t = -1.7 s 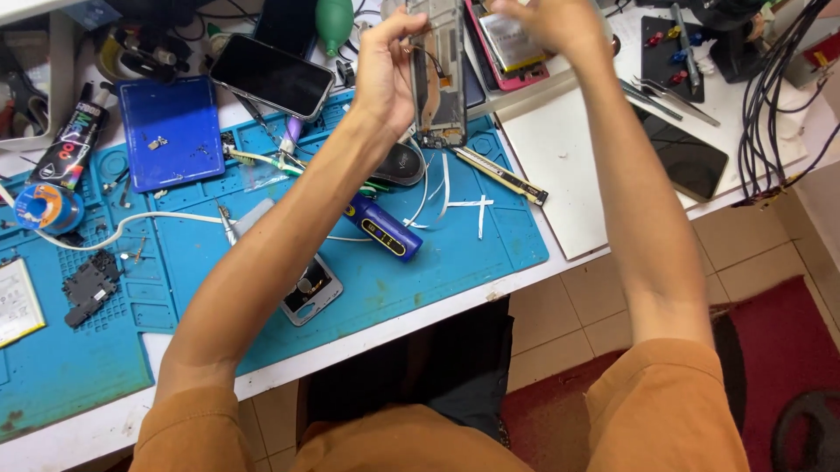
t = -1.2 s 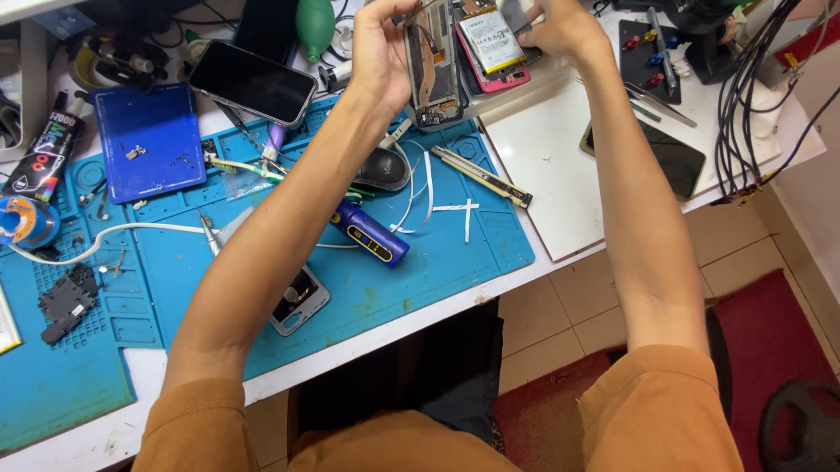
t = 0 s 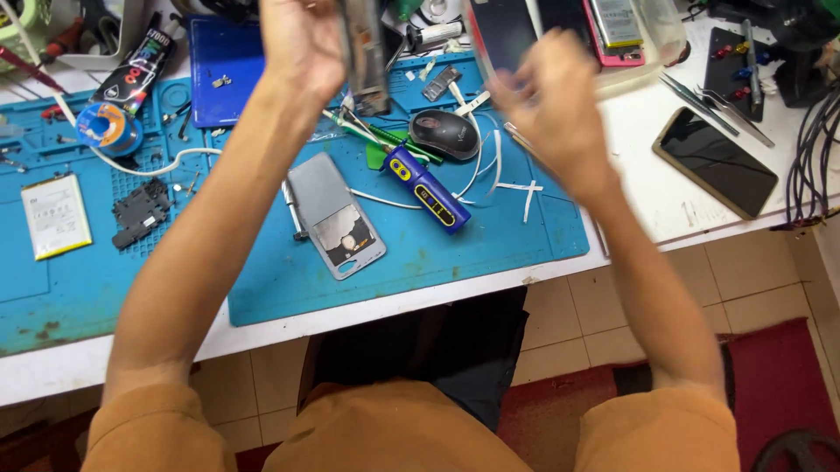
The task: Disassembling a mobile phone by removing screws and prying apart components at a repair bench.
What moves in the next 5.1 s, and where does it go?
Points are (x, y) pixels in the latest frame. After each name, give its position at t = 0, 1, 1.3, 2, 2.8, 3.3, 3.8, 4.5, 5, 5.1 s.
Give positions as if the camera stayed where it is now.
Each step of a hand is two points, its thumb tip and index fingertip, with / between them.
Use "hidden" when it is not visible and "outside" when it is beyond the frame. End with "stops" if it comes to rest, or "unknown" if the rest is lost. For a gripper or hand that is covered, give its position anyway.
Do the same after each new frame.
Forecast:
phone display panel: (360, 50) (193, 141) (182, 134) (122, 121) (256, 146) (240, 137) (211, 142) (217, 155) stops
phone midframe chassis: (367, 52) (190, 141) (179, 134) (122, 121) (256, 146) (240, 137) (211, 142) (217, 155) stops
flat metal pry blade with orange-black handle: hidden hidden hidden (275, 149) (480, 83) (395, 105) (317, 125) (328, 114) (327, 139) (322, 147)
blue and yellow rotary tool: (425, 189) (434, 16) (429, 27) (444, 53) stops
grey phone back cover: (335, 215) (335, 215) (335, 215) (335, 215) (452, 168) (505, 177) (494, 166) stops
silver precision screwdriver: (291, 207) (291, 207) (291, 207) (256, 168) hidden hidden hidden (182, 139) stops
left hand: outside (139, 72)/(204, 61) (138, 75)/(182, 34) (55, 64)/(128, 63) (197, 97)/(247, 57) (173, 86)/(221, 38) (143, 81)/(210, 59) (158, 85)/(234, 83) (163, 88)/(235, 76) (158, 88)/(232, 75)
right hand: (488, 89)/(518, 86) (429, 39)/(445, 10) (401, 47)/(425, 26) (285, 182)/(295, 177) (461, 124)/(489, 112) (482, 126)/(495, 114) (327, 136)/(340, 134) (330, 133)/(330, 115) (322, 139)/(322, 128) (312, 149)/(307, 141)

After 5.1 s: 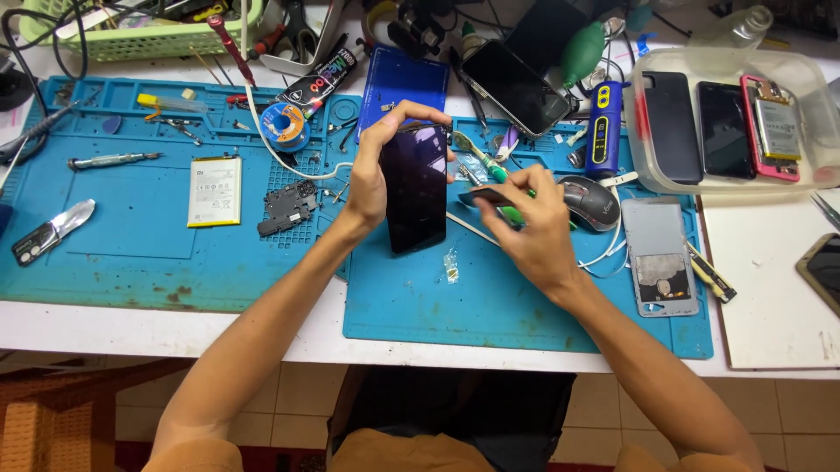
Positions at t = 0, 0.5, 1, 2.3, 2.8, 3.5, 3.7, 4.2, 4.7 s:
flat metal pry blade with orange-black handle: (492, 195) (522, 151) (526, 192) (507, 194) (504, 196) (499, 196) (501, 186) (512, 171) (508, 177)
left hand: (395, 118)/(452, 119) (405, 125)/(456, 127) (422, 142)/(464, 143) (417, 133)/(451, 144) (412, 142)/(446, 148) (408, 142)/(443, 148) (406, 141)/(441, 149) (403, 141)/(444, 153) (405, 143)/(445, 159)
right hand: (481, 194)/(481, 186) (490, 152)/(499, 135) (487, 166)/(496, 162) (466, 169)/(464, 169) (458, 170)/(462, 167) (454, 171)/(457, 167) (453, 168)/(457, 162) (451, 172)/(454, 164) (447, 179)/(450, 172)

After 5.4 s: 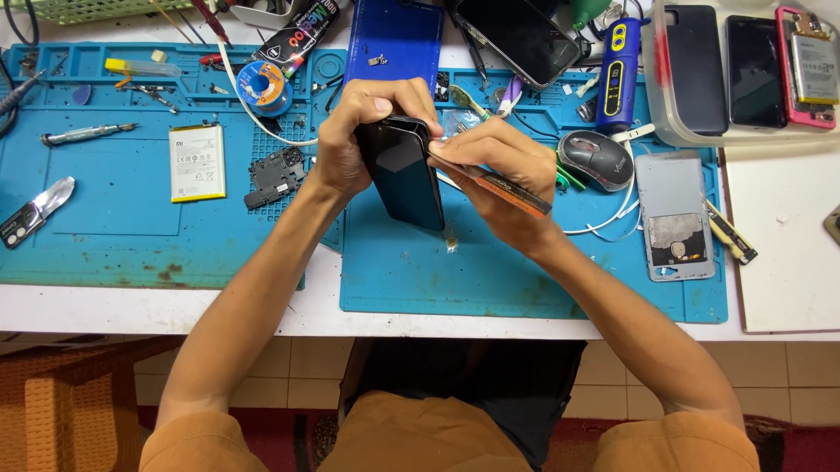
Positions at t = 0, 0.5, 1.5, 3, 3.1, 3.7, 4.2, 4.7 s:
phone display panel: (403, 172) (406, 161) (427, 199) (429, 217) (428, 219) (468, 70) (365, 88) (370, 106)
phone midframe chassis: (406, 172) (406, 161) (427, 199) (429, 217) (428, 219) (468, 70) (365, 88) (370, 106)
flat metal pry blade with orange-black handle: (493, 184) (510, 131) (515, 121) (483, 112) (480, 110) (588, 50) (466, 140) (469, 173)
left hand: (386, 109)/(431, 135) (390, 97)/(444, 111) (413, 85)/(484, 131) (427, 90)/(506, 116) (425, 85)/(504, 111) (308, 34)/(390, 24) (249, 41)/outside (284, 26)/(375, 10)
right hand: (430, 164)/(435, 151) (465, 135)/(455, 118) (470, 139)/(489, 148) (453, 158)/(455, 142) (457, 166)/(456, 145) (548, 71)/(560, 47) (467, 130)/(462, 128) (441, 158)/(453, 172)

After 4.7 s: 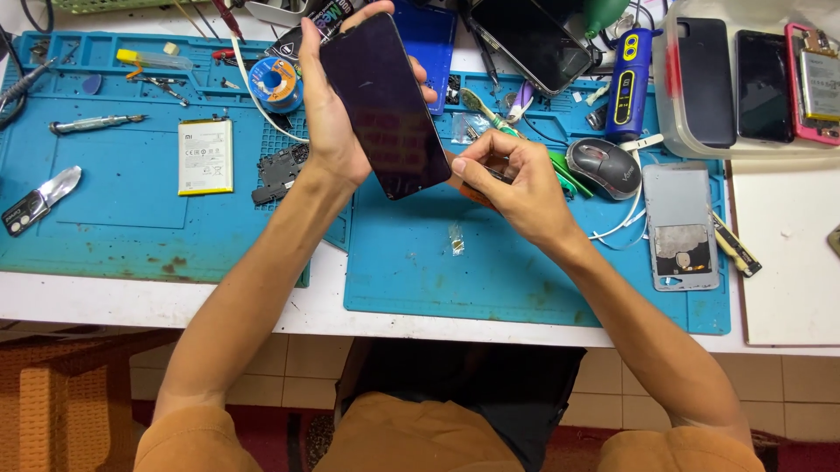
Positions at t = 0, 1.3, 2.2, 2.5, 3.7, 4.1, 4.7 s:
phone display panel: (385, 106) (428, 156) (428, 172) (431, 166) (357, 102) (380, 104) (409, 109)
phone midframe chassis: (385, 106) (428, 156) (428, 172) (431, 166) (357, 102) (377, 106) (406, 112)
flat metal pry blade with orange-black handle: (480, 177) (507, 154) (501, 163) (508, 155) (425, 207) (420, 202) (441, 201)
left hand: (304, 24)/(395, 12) (391, 51)/(472, 74) (410, 63)/(455, 103) (400, 57)/(473, 83) (265, 58)/(315, 18) (295, 70)/(334, 21) (346, 92)/(372, 37)
right hand: (453, 161)/(464, 176) (475, 139)/(476, 151) (472, 149)/(473, 150) (475, 141)/(478, 142) (418, 202)/(414, 216) (416, 199)/(408, 214) (433, 179)/(420, 192)

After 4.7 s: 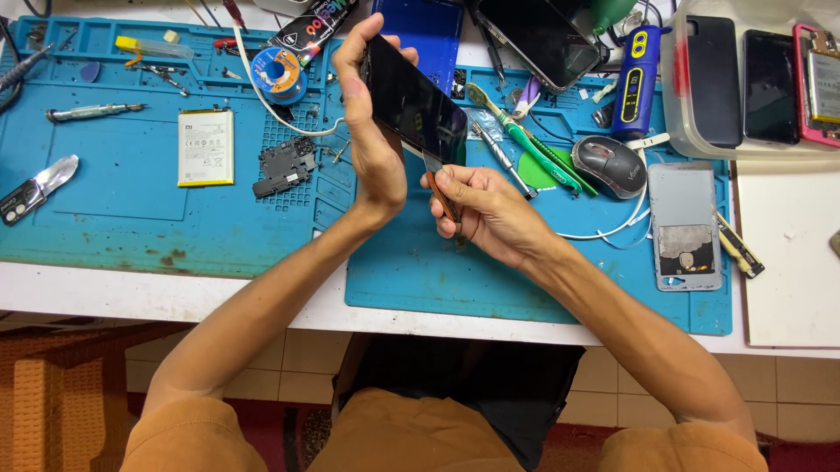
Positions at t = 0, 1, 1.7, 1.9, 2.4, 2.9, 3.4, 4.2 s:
phone display panel: (416, 102) (445, 113) (427, 108) (427, 106) (457, 90) (462, 93) (465, 90) (469, 84)
phone midframe chassis: (412, 105) (438, 115) (424, 111) (424, 109) (452, 92) (457, 92) stops
flat metal pry blade with orange-black handle: (445, 197) (454, 197) (401, 160) (396, 163) (440, 132) hidden hidden hidden
left hand: (352, 83)/(379, 27) (408, 108)/(430, 51) (357, 57)/(397, 19) (363, 54)/(407, 17) (405, 63)/(425, 3) (476, 135)/(436, 8) stops
right hand: (438, 175)/(423, 188) (449, 169)/(433, 179) (431, 187)/(466, 94) (439, 182)/(469, 91) (460, 166)/(466, 111) (469, 159)/(469, 116) (476, 158)/(479, 115) (465, 160)/(476, 117)

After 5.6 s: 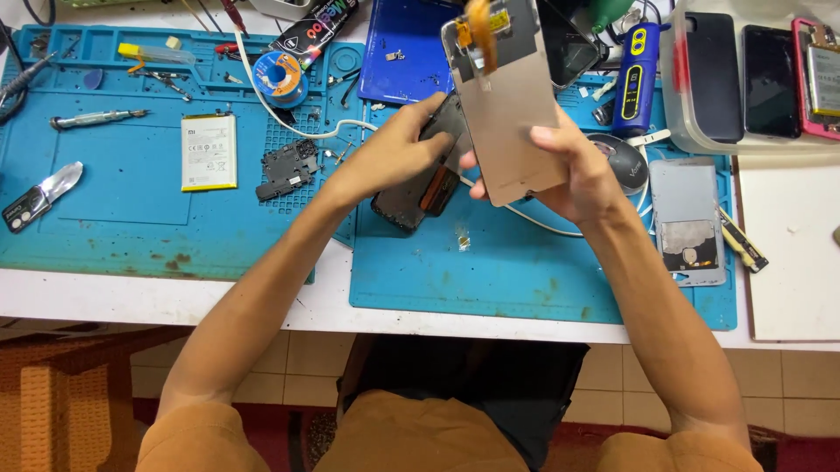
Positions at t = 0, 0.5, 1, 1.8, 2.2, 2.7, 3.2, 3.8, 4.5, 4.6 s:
phone display panel: (507, 102) (486, 117) (470, 170) (468, 175) (468, 190) (455, 186) (451, 174) (450, 177) stops
phone midframe chassis: (420, 177) (407, 207) (407, 207) (407, 207) hidden hidden hidden hidden hidden hidden
left hand: (445, 130)/(467, 117) (435, 62)/(471, 84) (481, 140)/(496, 134) (491, 143)/(480, 155) (483, 146)/(500, 156) (482, 140)/(494, 155) (480, 123)/(501, 127) (478, 115)/(487, 140) (479, 114)/(481, 153) (480, 117)/(480, 155)
right hand: (536, 132)/(488, 92) (499, 134)/(483, 87) (523, 131)/(517, 97) (510, 120)/(514, 115) (502, 130)/(502, 135) (508, 121)/(502, 137) (496, 120)/(498, 111) (495, 121)/(496, 115) (507, 116)/(489, 132) (500, 123)/(493, 134)

